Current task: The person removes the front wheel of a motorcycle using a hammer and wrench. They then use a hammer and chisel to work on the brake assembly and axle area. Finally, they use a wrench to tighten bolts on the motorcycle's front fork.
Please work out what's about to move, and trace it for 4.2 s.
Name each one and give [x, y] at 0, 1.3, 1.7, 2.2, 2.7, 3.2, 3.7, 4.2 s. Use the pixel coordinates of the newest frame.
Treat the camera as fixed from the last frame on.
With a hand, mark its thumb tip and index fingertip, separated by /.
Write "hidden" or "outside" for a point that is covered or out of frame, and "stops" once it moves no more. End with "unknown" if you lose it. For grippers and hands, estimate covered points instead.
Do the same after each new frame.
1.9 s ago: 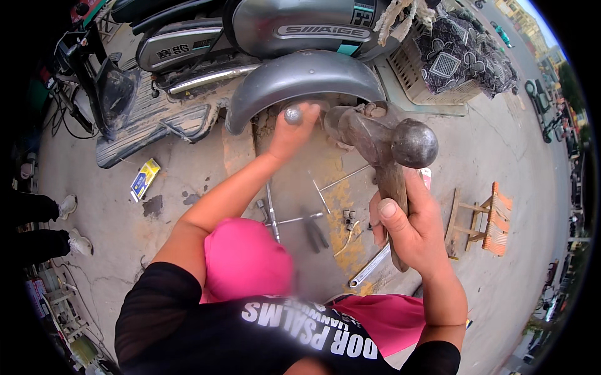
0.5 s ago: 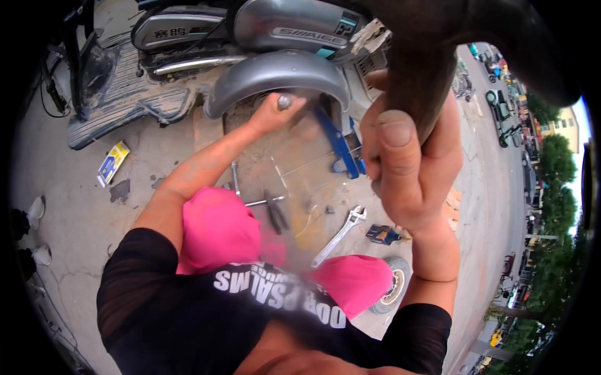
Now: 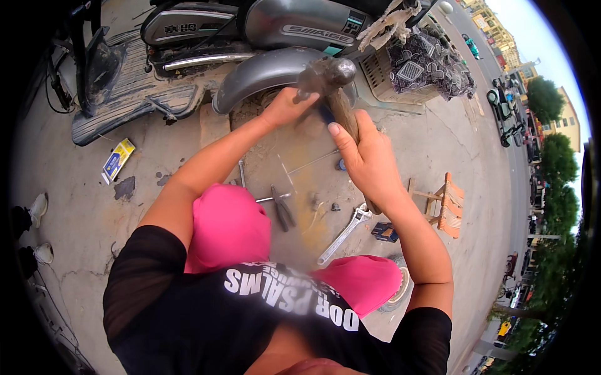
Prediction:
ball-peen hammer with wooden handle: [343, 112] [440, 168] [342, 106] [352, 114] [355, 164] [356, 181] [365, 179] [401, 155]
steel chisel: [300, 97] [299, 94] [298, 91] [312, 95] [245, 112] [294, 94] [331, 100] [339, 111]
left hand: [314, 99]/[311, 102] [318, 96]/[305, 103] [313, 96]/[310, 99] [313, 103]/[312, 99] [271, 104]/[262, 121] [317, 94]/[296, 107] [349, 108]/[327, 110] [345, 118]/[342, 113]
right hand: [335, 128]/[347, 131] [417, 61]/[401, 70] [335, 117]/[341, 117] [345, 124]/[352, 131] [350, 166]/[349, 176] [351, 184]/[352, 192] [363, 179]/[357, 187] [405, 158]/[391, 167]

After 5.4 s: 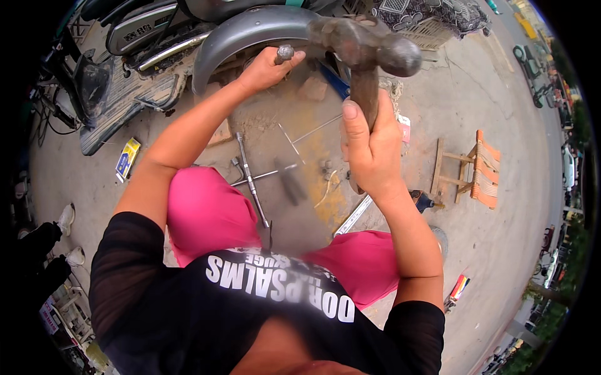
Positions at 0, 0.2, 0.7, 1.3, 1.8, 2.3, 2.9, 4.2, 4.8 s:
ball-peen hammer with wooden handle: [364, 92] [335, 86] [313, 97] [261, 73] [229, 70] [179, 51] [192, 67] [372, 127] [414, 59]
steel chisel: [283, 55] [272, 61] [267, 65] [252, 65] [237, 63] [223, 61] [221, 70] [300, 51] [297, 56]
left hand: [303, 57]/[289, 69] [292, 60]/[283, 71] [287, 65]/[288, 67] [273, 59]/[271, 71] [261, 52]/[263, 58] [245, 61]/[249, 60] [242, 61]/[247, 62] [317, 48]/[301, 58] [309, 56]/[308, 54]
right hand: [344, 105]/[349, 108] [321, 108]/[330, 113] [289, 116]/[312, 105] [246, 108]/[276, 93] [230, 88]/[261, 71] [189, 86]/[225, 65] [194, 85]/[227, 67] [366, 127]/[369, 141] [390, 69]/[379, 82]

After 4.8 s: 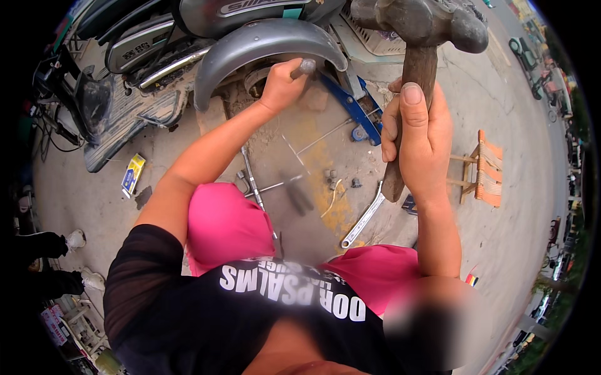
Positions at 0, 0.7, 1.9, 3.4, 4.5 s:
ball-peen hammer with wooden handle: [418, 75] [304, 71] [177, 77] hidden hidden
steel chisel: [300, 70] [274, 69] hidden [271, 180] [275, 191]
left hand: [313, 70]/[312, 67] [291, 63]/[287, 71] [263, 71]/[266, 72] [280, 161]/[272, 178] [280, 166]/[274, 178]
right hand: [394, 88]/[383, 99] [294, 89]/[325, 90] [210, 101]/[248, 80] [297, 107]/[289, 116] [334, 131]/[332, 141]

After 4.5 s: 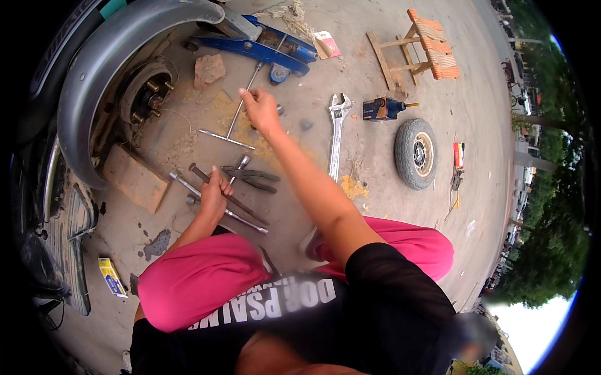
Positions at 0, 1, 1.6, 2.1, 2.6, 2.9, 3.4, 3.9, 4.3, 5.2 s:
steel chisel: [227, 194] [240, 185] stops
large silver adjustable wrench: [336, 139] [315, 128] [197, 158] [177, 163] [180, 175] [189, 172] stops
left hand: [214, 167]/[216, 183] [231, 191]/[236, 194] [222, 211]/[226, 208] [206, 211]/[209, 207] [217, 232]/[213, 215] [230, 230]/[225, 211] [226, 229]/[219, 212] [226, 231]/[220, 217] [227, 230]/[221, 217] [220, 230]/[217, 216]
right hand: [243, 93]/[248, 103] [310, 105]/[309, 108] [194, 128]/[183, 131] [174, 134]/[162, 138] [174, 136]/[162, 145] [175, 132]/[170, 150] [174, 133]/[167, 151] [170, 139]/[169, 150] [165, 137]/[165, 149] [168, 135]/[161, 144]

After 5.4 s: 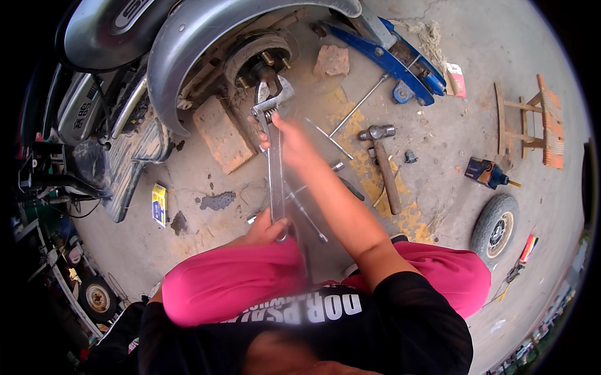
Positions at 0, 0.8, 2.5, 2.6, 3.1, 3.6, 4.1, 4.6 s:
large silver adjustable wrench: [275, 154] [279, 147] [266, 156] [268, 155] [274, 150] [280, 143] [271, 136] [263, 131]
left hand: [284, 221]/[286, 204] [281, 222]/[285, 201] [281, 210]/[285, 203] [287, 210]/[288, 208] [302, 200]/[299, 206] [323, 192]/[319, 197] [255, 132]/[270, 135] [250, 70]/[244, 61]
right hand: [276, 111]/[261, 114] [275, 98]/[258, 110] [271, 98]/[259, 109] [271, 101]/[262, 113] [260, 114]/[266, 117] [270, 120]/[274, 125] [281, 141]/[289, 155] [280, 142]/[291, 157]

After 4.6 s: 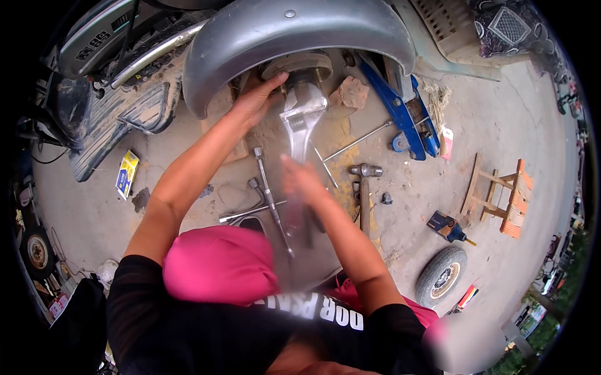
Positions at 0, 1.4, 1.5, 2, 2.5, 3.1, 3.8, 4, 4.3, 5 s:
ball-peen hammer with wooden handle: [365, 194] [365, 194] [365, 194] [365, 194] [365, 194] [365, 189] [404, 234] [402, 233] [403, 233] [507, 265]
steel chisel: [308, 207] [308, 207] [308, 207] [308, 207] [308, 207] [287, 207] [339, 116] [377, 158] [450, 187] [426, 134]
large silver adjustable wrench: [300, 150] [311, 137] [309, 139] [403, 192] [391, 225] [397, 228] stops
left hand: [284, 75]/[275, 61] [281, 84]/[284, 102] [279, 83]/[280, 101] [295, 152]/[294, 165] [291, 182]/[289, 182] [281, 182]/[283, 187] [284, 13]/[266, 67] [295, 28]/[277, 76] [371, 68]/[312, 90] [416, 115]/[392, 115]
right hand: [283, 155]/[288, 171] [292, 126]/[302, 121] [289, 134]/[294, 132] [395, 197]/[410, 184] [384, 194]/[391, 198] [359, 187]/[370, 184] [389, 226]/[391, 217] [385, 225]/[386, 217] [386, 223]/[387, 217] [488, 228]/[460, 213]

